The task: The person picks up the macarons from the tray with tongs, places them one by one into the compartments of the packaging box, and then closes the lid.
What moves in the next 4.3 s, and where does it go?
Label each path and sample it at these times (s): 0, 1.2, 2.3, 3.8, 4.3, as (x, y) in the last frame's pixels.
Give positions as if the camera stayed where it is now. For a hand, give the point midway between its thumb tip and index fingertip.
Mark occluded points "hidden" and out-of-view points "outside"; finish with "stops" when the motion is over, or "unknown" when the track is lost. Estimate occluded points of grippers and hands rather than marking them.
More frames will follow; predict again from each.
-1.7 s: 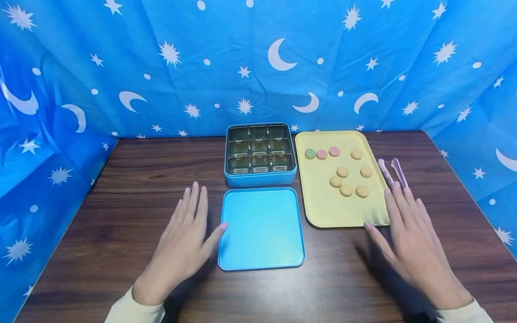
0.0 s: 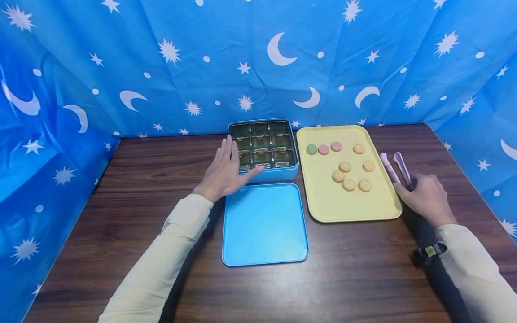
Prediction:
pink tongs: (399, 172) (398, 183) (384, 197) (353, 169) (323, 163)
yellow macaron: (365, 186) (365, 186) (366, 185) (335, 159) (308, 154)
right hand: (387, 184) (392, 191) (380, 204) (351, 176) (323, 172)

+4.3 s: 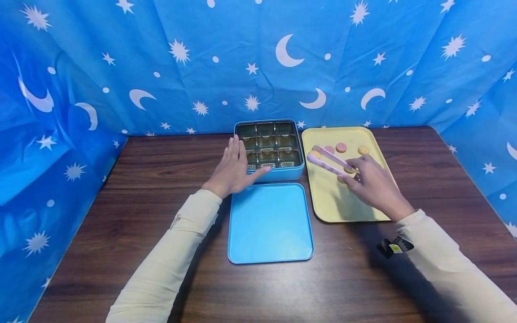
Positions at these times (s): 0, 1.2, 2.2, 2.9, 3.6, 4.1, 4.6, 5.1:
pink tongs: (330, 162) (312, 161) (352, 173) (370, 187) (371, 195) (372, 193) (371, 186) (357, 172)
yellow macaron: (314, 154) (287, 164) stops
yellow macaron: (353, 186) (353, 186) (353, 186) (353, 186) (353, 186) (354, 183) (354, 176) (339, 164)
right hand: (329, 172) (309, 170) (348, 179) (366, 195) (366, 201) (368, 199) (368, 193) (354, 180)

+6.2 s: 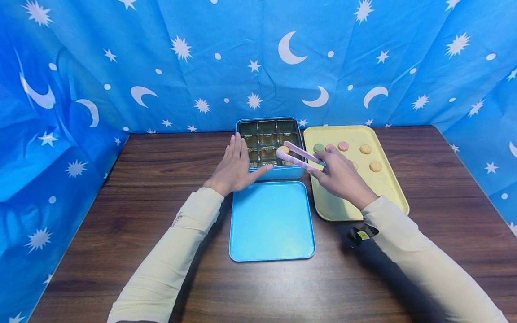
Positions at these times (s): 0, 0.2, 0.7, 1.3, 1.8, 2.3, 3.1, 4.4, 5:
pink tongs: (301, 157) (295, 156) (292, 155) (322, 155) (347, 160) (360, 174) (363, 182) (355, 170) (330, 159)
yellow macaron: (283, 151) (279, 150) (272, 162) stops
yellow macaron: (344, 176) (344, 176) (344, 176) (344, 176) (344, 176) (344, 176) (344, 176) (339, 161) (315, 151)
right hand: (299, 165) (294, 165) (292, 164) (319, 162) (344, 169) (356, 182) (358, 191) (351, 179) (327, 170)

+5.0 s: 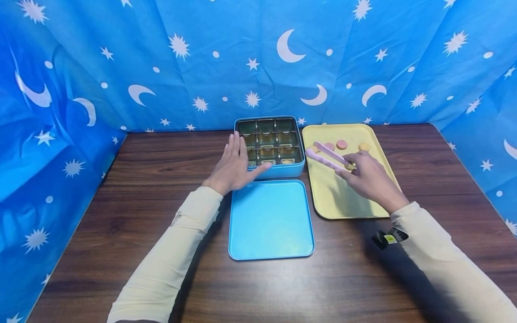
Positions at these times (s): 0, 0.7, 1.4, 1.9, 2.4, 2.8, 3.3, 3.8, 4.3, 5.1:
pink tongs: (329, 157) (292, 155) (275, 153) (273, 155) (272, 156) (283, 152) (309, 146) (346, 145) (372, 155) (388, 167)
yellow macaron: (313, 150) (276, 148) (258, 149) (255, 152) (253, 163) stops
right hand: (326, 169) (293, 163) (274, 160) (271, 161) (271, 163) (282, 160) (306, 154) (340, 155) (368, 164) (381, 178)

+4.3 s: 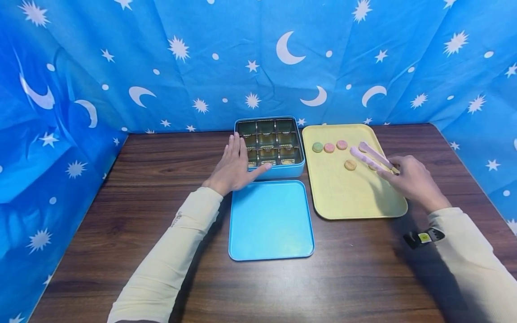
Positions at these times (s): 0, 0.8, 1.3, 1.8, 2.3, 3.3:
pink tongs: (373, 158) (389, 170) (390, 172) (389, 173) (388, 166) (362, 143)
yellow macaron: (372, 165) (372, 165) (372, 165) (375, 164) (373, 158) (347, 135)
right hand: (368, 167) (382, 182) (383, 185) (383, 186) (381, 180) (358, 153)

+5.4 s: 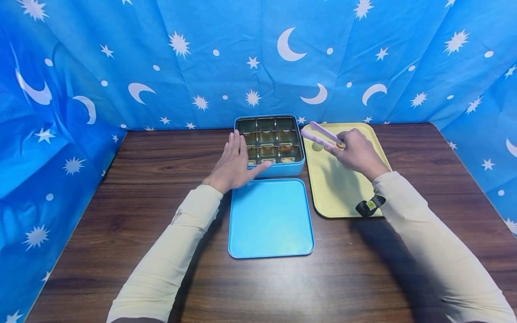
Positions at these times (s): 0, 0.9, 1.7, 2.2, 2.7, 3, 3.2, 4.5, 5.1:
pink tongs: (322, 136) (331, 149) (330, 148) (330, 148) (331, 147) (333, 144) (334, 142) (287, 133) (286, 134)
green macaron: (317, 146) (317, 146) (317, 146) (317, 144) (319, 142) (321, 139) (322, 136) (274, 131) (268, 145)
right hand: (318, 150) (327, 160) (327, 160) (326, 159) (327, 158) (329, 156) (330, 154) (286, 144) (286, 145)

